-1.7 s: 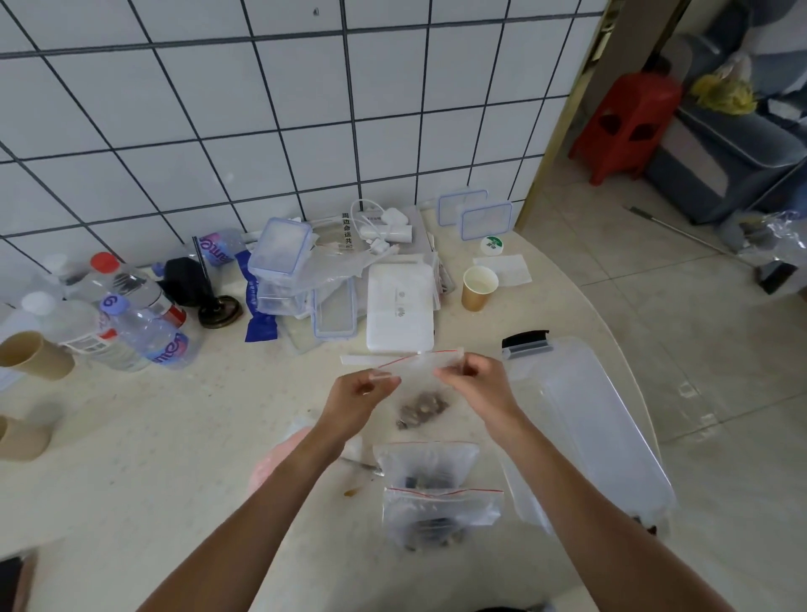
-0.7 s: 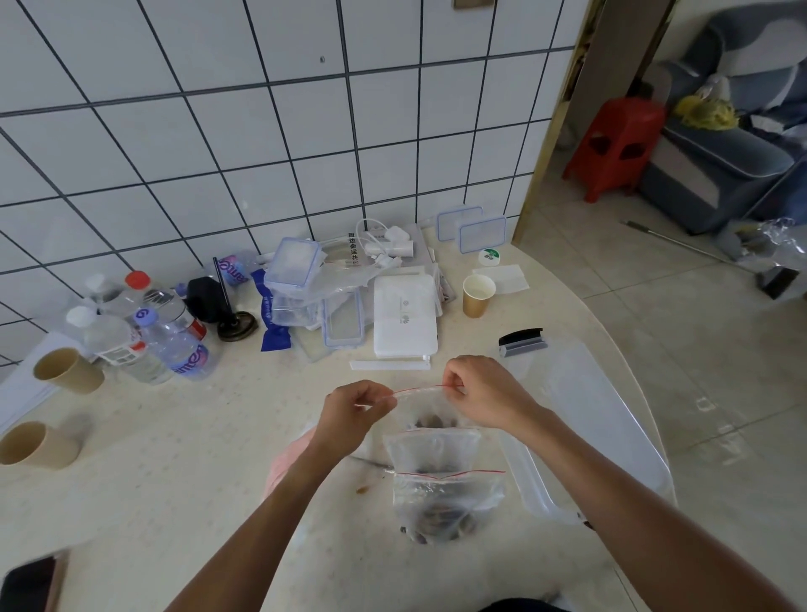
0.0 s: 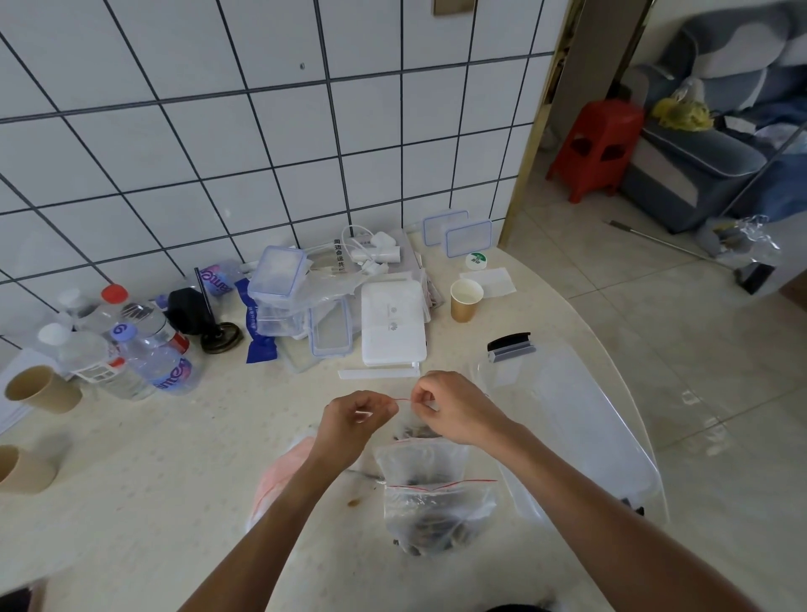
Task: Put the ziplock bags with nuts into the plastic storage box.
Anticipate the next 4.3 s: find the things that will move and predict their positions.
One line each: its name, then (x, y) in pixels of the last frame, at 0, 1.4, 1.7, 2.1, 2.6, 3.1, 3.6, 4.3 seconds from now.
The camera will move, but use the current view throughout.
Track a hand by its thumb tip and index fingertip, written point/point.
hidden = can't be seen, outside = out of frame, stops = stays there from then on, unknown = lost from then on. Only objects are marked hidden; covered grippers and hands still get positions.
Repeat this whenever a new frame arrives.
ziplock bag with nuts: (414, 424) (414, 428) (420, 423) (425, 421) (429, 421) (430, 426) (429, 424) (428, 447)
left hand: (394, 408)/(393, 408) (402, 409)/(401, 409) (396, 409)/(397, 410) (405, 407)/(406, 408) (420, 408)/(422, 411) (431, 410)/(431, 411) (398, 416)/(402, 411) (397, 448)/(393, 444)
right hand: (416, 401)/(415, 401) (410, 406)/(411, 410) (430, 402)/(428, 408) (441, 400)/(442, 403) (448, 400)/(453, 402) (444, 409)/(446, 407) (472, 407)/(465, 412) (467, 442)/(463, 443)

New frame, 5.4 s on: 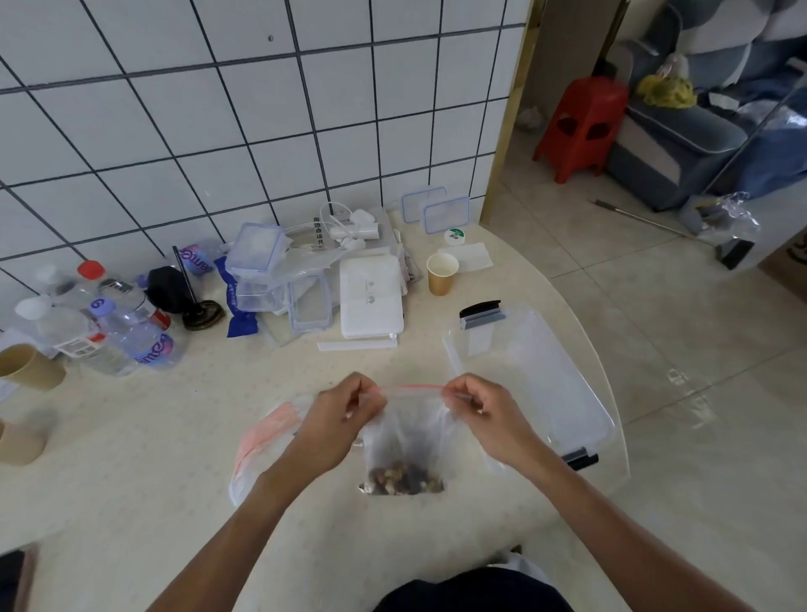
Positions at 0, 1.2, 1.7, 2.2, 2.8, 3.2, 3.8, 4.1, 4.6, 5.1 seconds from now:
ziplock bag with nuts: (406, 444) (516, 413) stops
clear plastic storage box with black latches: (530, 387) (530, 387) (530, 387) (530, 387) (526, 399) (594, 491) outside outside outside outside
left hand: (379, 398)/(374, 404) (489, 369)/(492, 371) (474, 377)/(480, 380) (502, 336)/(497, 330) (483, 313)/(472, 320) (506, 398)/(499, 400) outside outside outside outside
right hand: (445, 397)/(444, 402) (536, 367)/(521, 361) (538, 372)/(536, 373) (588, 354)/(579, 347) (571, 458)/(567, 458) (688, 543)/(677, 550) outside outside outside outside

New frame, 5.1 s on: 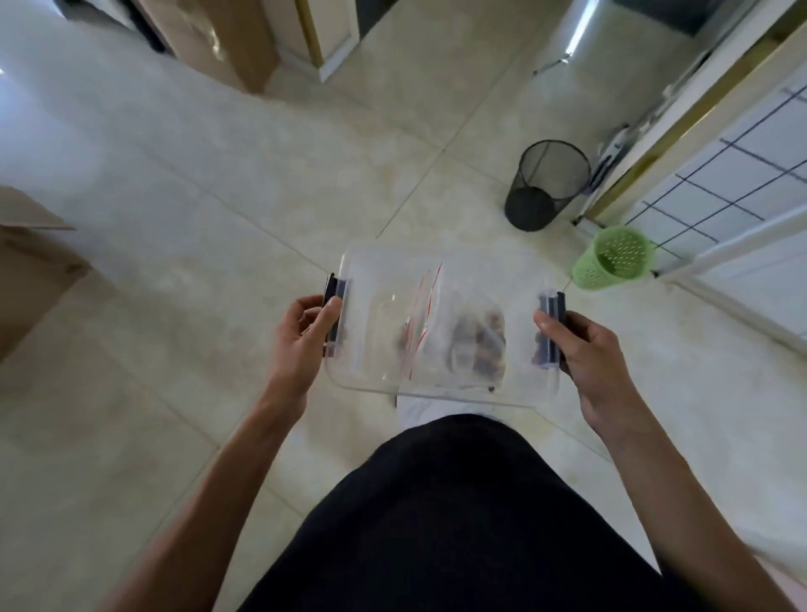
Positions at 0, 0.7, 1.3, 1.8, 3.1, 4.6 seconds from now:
clear plastic storage box with black latches: (443, 326) (638, 167) (776, 128) outside outside outside
left hand: (333, 301)/(333, 303) (580, 91)/(570, 102) (780, 47)/(769, 54) outside outside outside
right hand: (534, 315)/(533, 330) (725, 201)/(712, 213) outside outside outside outside

